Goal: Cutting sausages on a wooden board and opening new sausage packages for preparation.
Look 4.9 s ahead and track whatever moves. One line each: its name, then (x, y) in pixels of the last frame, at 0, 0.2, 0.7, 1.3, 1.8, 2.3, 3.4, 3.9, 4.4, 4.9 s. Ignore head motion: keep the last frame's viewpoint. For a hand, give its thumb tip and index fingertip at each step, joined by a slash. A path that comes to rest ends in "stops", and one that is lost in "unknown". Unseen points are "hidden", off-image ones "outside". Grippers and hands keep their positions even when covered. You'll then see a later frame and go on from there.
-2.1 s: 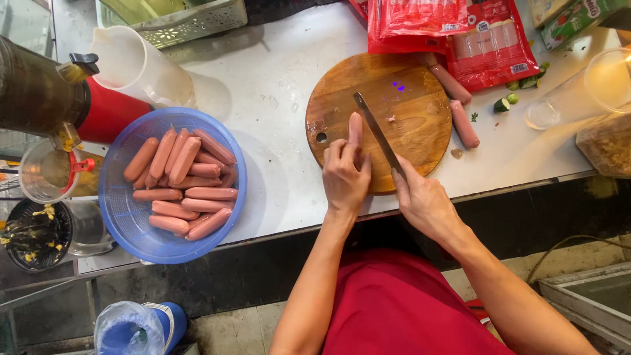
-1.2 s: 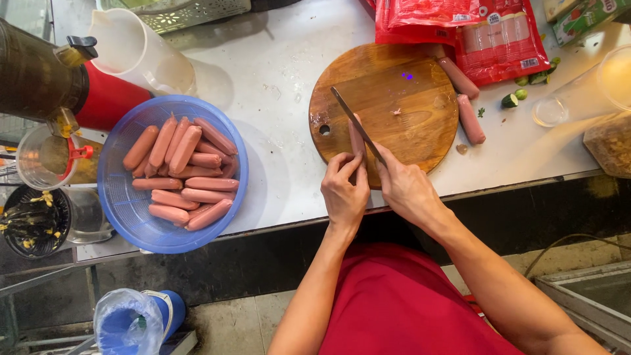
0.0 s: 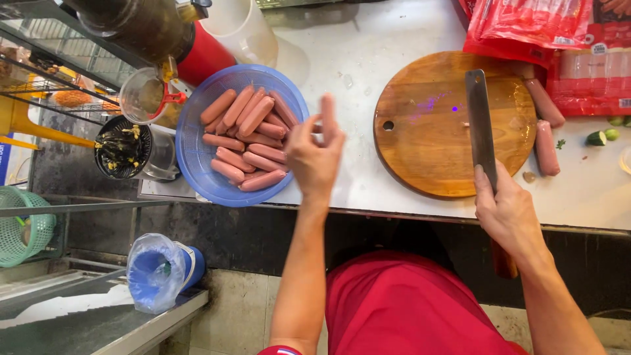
knife with wooden handle: (483, 153) (500, 150) outside (486, 159) (430, 140) (432, 152) (434, 158) (425, 150) (448, 153) (503, 151)
pink sausage: (328, 119) (282, 139) (263, 175) stops
pink sausage: (545, 148) (545, 148) (567, 155) (423, 142) (419, 138) (420, 138) (412, 147) (415, 142) (417, 141) (282, 122)
left hand: (338, 128)/(323, 118) (323, 120)/(303, 110) (565, 166)/(557, 158) (433, 141)/(428, 134) (420, 162)/(422, 148) (416, 165)/(418, 151) (418, 155)/(415, 147) (415, 170)/(417, 157) (424, 164)/(413, 157) (317, 120)/(304, 110)
right hand: (477, 171)/(478, 163) (497, 164)/(497, 154) outside/(627, 209) (487, 176)/(489, 163) (439, 166)/(438, 141) (439, 179)/(438, 151) (439, 179)/(439, 155) (433, 177)/(433, 149) (452, 180)/(452, 161) (499, 167)/(499, 160)

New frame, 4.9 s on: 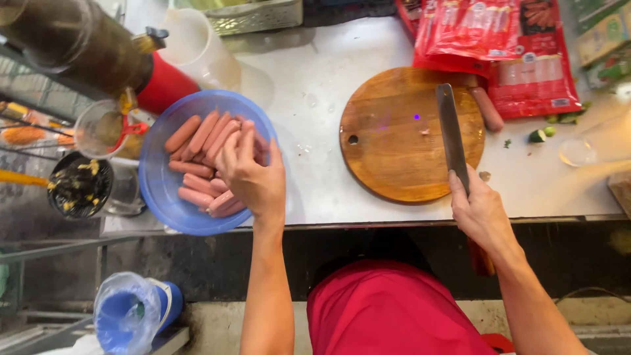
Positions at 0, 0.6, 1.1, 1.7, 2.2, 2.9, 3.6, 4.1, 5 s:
knife with wooden handle: (456, 160) (581, 177) (461, 159) (397, 152) (389, 155) (414, 166) (400, 163) (385, 154) (423, 144)
pink sausage: (247, 143) (223, 150) stops
pink sausage: (486, 108) (500, 109) (387, 150) (381, 150) (381, 147) (372, 147) (379, 153) (377, 148) (354, 147)
left hand: (279, 141)/(264, 132) (518, 118)/(516, 114) (399, 139)/(391, 140) (385, 165)/(385, 156) (380, 180)/(384, 166) (385, 162)/(375, 160) (381, 162)/(381, 152) (376, 174)/(376, 163) (364, 158)/(353, 148)
right hand: (453, 174)/(454, 167) (556, 190)/(549, 194) (456, 178)/(457, 168) (405, 177)/(403, 156) (398, 180)/(397, 158) (420, 188)/(419, 173) (406, 187)/(407, 166) (394, 180)/(393, 157) (426, 177)/(433, 147)

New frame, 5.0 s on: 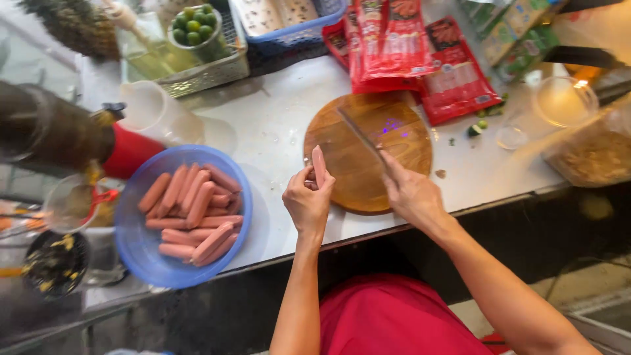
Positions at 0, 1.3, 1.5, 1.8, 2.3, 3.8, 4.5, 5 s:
knife with wooden handle: (373, 150) (502, 140) (512, 114) (473, 103) (444, 110) (438, 115) stops
pink sausage: (319, 168) (160, 226) stops
red Zozo sausage package: (454, 77) (492, 46) (492, 22) (414, 50) (323, 155) (342, 167) (319, 138) (327, 160)
left hand: (327, 174)/(315, 168) (482, 43)/(473, 51) (479, 19)/(466, 27) (395, 67)/(363, 50) (307, 167)/(290, 163) (329, 165)/(325, 161) (301, 154)/(301, 151) (290, 148)/(269, 153)
right hand: (385, 178)/(384, 151) (512, 136)/(521, 116) (520, 118)/(526, 100) (487, 105)/(486, 91) (441, 138)/(446, 108) (342, 168)/(332, 155) (324, 133)/(320, 119) (300, 128)/(306, 124)

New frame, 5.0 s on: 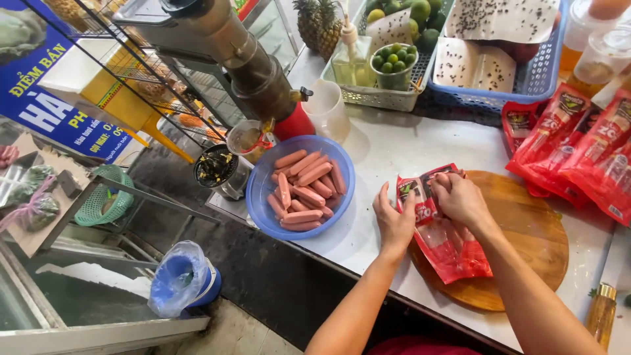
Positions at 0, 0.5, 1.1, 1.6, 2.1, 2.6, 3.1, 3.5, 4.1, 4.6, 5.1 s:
red Zozo sausage package: (441, 225) (452, 221) (444, 216) (437, 211) (416, 188) (418, 187) (407, 187) (416, 194) (420, 199) (397, 195) (395, 183)
bunch of pink sausages: (444, 192) (461, 190) (455, 193) (438, 206) (487, 208) (490, 210) (496, 217) stops
bunch of pink sausages: hidden hidden hidden hidden hidden hidden hidden (407, 207) (409, 213) (398, 203) (388, 201)
left hand: (415, 194)/(394, 186) (414, 183)/(414, 179) (418, 174)/(420, 179) (403, 168)/(395, 177) (377, 151)/(376, 158) (409, 194)/(403, 194) (405, 193)/(399, 187) (386, 189)/(389, 191) (389, 208)/(396, 217) (372, 210)/(374, 204) (360, 199)/(379, 195)
right hand: (434, 183)/(443, 183) (450, 183)/(450, 191) (428, 194)/(435, 194) (433, 195)/(437, 170) (473, 204)/(495, 168) (477, 195)/(499, 183) (415, 184)/(410, 170) (412, 200)/(433, 196) (415, 206)/(433, 199) (408, 205)/(435, 212) (362, 195)/(385, 177)

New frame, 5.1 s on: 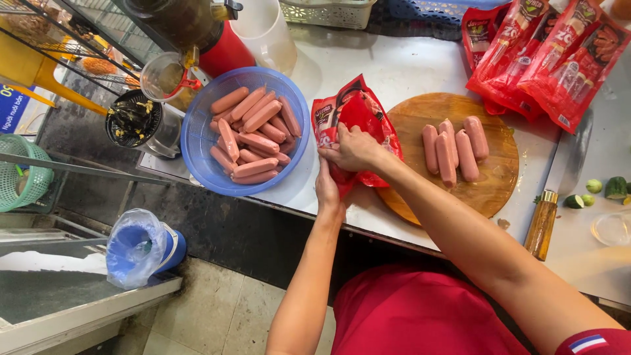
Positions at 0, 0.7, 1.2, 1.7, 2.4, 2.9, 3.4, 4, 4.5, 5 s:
knife with wooden handle: (557, 179) (557, 179) (557, 179) (557, 179) (576, 180) (524, 187) (427, 194) (416, 189) (429, 191) (432, 194)
red Zozo sausage package: (355, 131) (386, 97) (395, 69) (364, 88) stops
bunch of pink sausages: (350, 153) (378, 118) (427, 124) (425, 139) (444, 158) stops
pink sausage: hidden hidden hidden hidden (425, 179) (458, 212) (445, 210) (435, 204) (440, 203) (445, 203)
left hand: (320, 155)/(340, 147) (358, 114)/(366, 111) (349, 92)/(355, 95) (401, 143)/(402, 123) (413, 174)/(401, 149) (412, 197)/(409, 181) (409, 192)/(408, 182) (406, 205)/(409, 194) (408, 201)/(406, 191) (410, 185)/(399, 190)
right hand: (321, 151)/(344, 126) (373, 118)/(380, 72) (420, 119)/(411, 60) (401, 152)/(417, 123) (548, 216)/(581, 191) (514, 218)/(530, 192) (441, 223)/(441, 203) (429, 216)/(426, 194) (438, 222)/(436, 199) (443, 221)/(442, 199)

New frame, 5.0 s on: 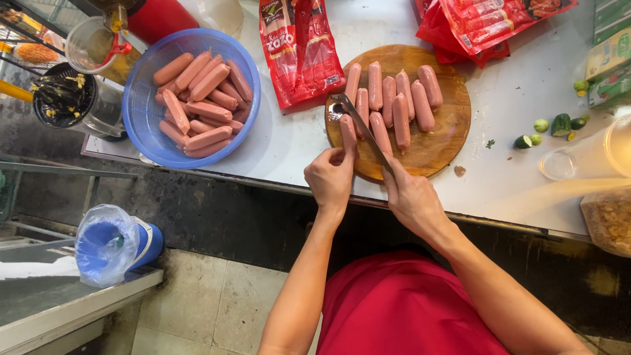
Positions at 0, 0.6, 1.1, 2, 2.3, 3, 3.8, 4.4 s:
knife with wooden handle: (375, 148) (355, 141) (360, 154) (424, 135) (406, 145) (372, 152) (391, 149) (369, 144)
pink sausage: (348, 137) (344, 140) (349, 138) (189, 114) stops
pink sausage: (362, 109) (362, 109) (362, 109) (362, 109) (366, 122) (360, 141) stops
left hand: (351, 142)/(343, 148) (351, 162)/(349, 150) (347, 170)/(350, 150) (322, 96)/(308, 87) (374, 132)/(367, 112) (362, 164)/(363, 147) (364, 151)/(353, 149) (359, 160)/(358, 149)
right hand: (386, 174)/(385, 152) (371, 166)/(365, 142) (374, 179)/(369, 154) (425, 154)/(426, 136) (412, 167)/(412, 146) (382, 175)/(379, 148) (397, 174)/(396, 152) (381, 169)/(378, 145)

